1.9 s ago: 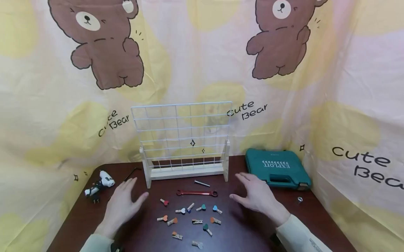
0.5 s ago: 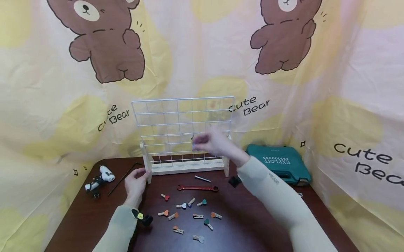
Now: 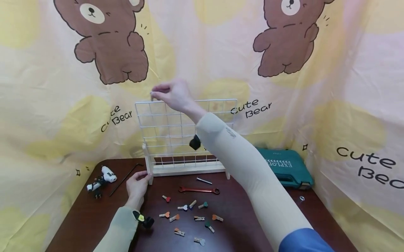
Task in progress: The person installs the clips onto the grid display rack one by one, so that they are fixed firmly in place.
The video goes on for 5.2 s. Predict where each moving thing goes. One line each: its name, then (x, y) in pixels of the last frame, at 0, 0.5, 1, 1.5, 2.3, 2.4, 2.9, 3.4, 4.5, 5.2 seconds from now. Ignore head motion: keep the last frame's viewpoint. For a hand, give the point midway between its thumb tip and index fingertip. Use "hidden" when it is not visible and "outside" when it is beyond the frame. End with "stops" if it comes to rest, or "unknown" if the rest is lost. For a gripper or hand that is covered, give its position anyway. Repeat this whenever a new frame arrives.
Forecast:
blue heart clip: (152, 96) (140, 101) stops
orange heart clip: (217, 218) (217, 218) (217, 218) (217, 218) (190, 167) (180, 142) (146, 100) stops
teal heart clip: (203, 205) (203, 205) (203, 205) (203, 205) (203, 205) (203, 205) (203, 205) (203, 205) (203, 204) (178, 127)
right hand: (154, 94) (140, 98) (160, 101) (209, 193) (192, 168) (181, 142) (147, 98) (151, 95) (207, 206) (180, 127)

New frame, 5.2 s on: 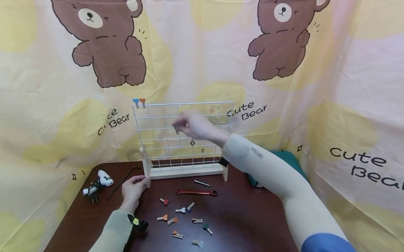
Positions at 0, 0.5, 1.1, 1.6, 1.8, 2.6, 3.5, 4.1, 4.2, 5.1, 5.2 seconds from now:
teal heart clip: (175, 129) (152, 100) stops
dark green heart clip: (207, 228) (207, 228) (207, 228) (207, 228) (207, 228) (207, 224) (160, 99) (159, 102) stops
right hand: (177, 128) (153, 98) (157, 98) (196, 179) (205, 213) (209, 222) (161, 98) (166, 104) (169, 116) (192, 210) (192, 211)

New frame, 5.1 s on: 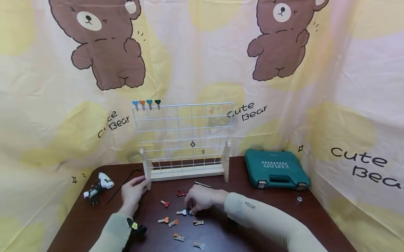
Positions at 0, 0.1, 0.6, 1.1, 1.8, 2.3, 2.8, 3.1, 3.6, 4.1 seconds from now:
navy heart clip: (191, 211) (191, 211) (188, 186) (179, 136) (165, 104) stops
peach heart clip: (199, 223) (199, 223) (199, 223) (199, 223) (199, 223) (199, 223) (197, 222) (194, 214) (192, 171) (181, 113)
right hand: (192, 212) (192, 213) (190, 186) (180, 136) (166, 101) (183, 165) (199, 223) (198, 215) (191, 175) (182, 114)

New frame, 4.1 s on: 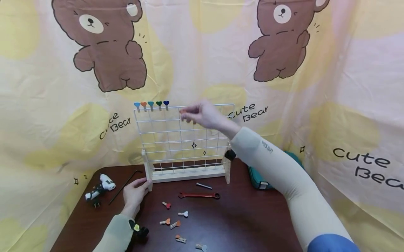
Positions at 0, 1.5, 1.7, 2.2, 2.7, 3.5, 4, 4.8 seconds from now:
peach heart clip: (182, 114) (175, 103) stops
pale lavender heart clip: (184, 214) (184, 214) (183, 214) (184, 206) (187, 125) (183, 104) stops
right hand: (183, 116) (186, 206) (186, 213) (189, 207) (189, 126) (184, 99) (179, 177) (174, 199)

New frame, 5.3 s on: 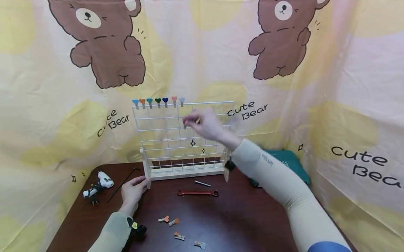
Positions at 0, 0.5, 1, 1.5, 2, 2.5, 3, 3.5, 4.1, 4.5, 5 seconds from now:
red heart clip: (185, 124) (188, 101) stops
orange heart clip: (174, 222) (174, 222) (174, 222) (175, 222) (179, 203) (197, 104) (196, 101) stops
orange heart clip: (164, 219) (164, 219) (164, 219) (164, 219) (164, 219) (164, 219) (164, 219) (164, 219) (163, 220) (166, 214) (192, 132)
right hand: (186, 124) (190, 98) (189, 143) (178, 221) (185, 202) (199, 105) (198, 99) (185, 128) (169, 220) (173, 212) (196, 132)

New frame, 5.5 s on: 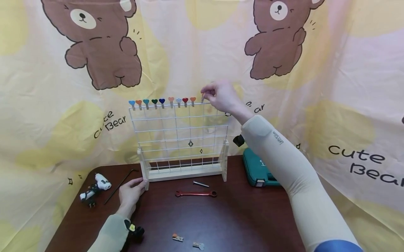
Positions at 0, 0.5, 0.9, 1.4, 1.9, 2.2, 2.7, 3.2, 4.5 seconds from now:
pale blue heart clip: (198, 246) (198, 246) (198, 246) (197, 245) (206, 194) (215, 136) (210, 99) stops
orange heart clip: (177, 238) (177, 238) (177, 238) (177, 238) (177, 238) (177, 238) (177, 238) (177, 238) (182, 219)
right hand: (206, 94) (202, 97) (194, 168) (202, 245) (208, 194) (217, 136) (213, 98) (209, 96) (185, 221)

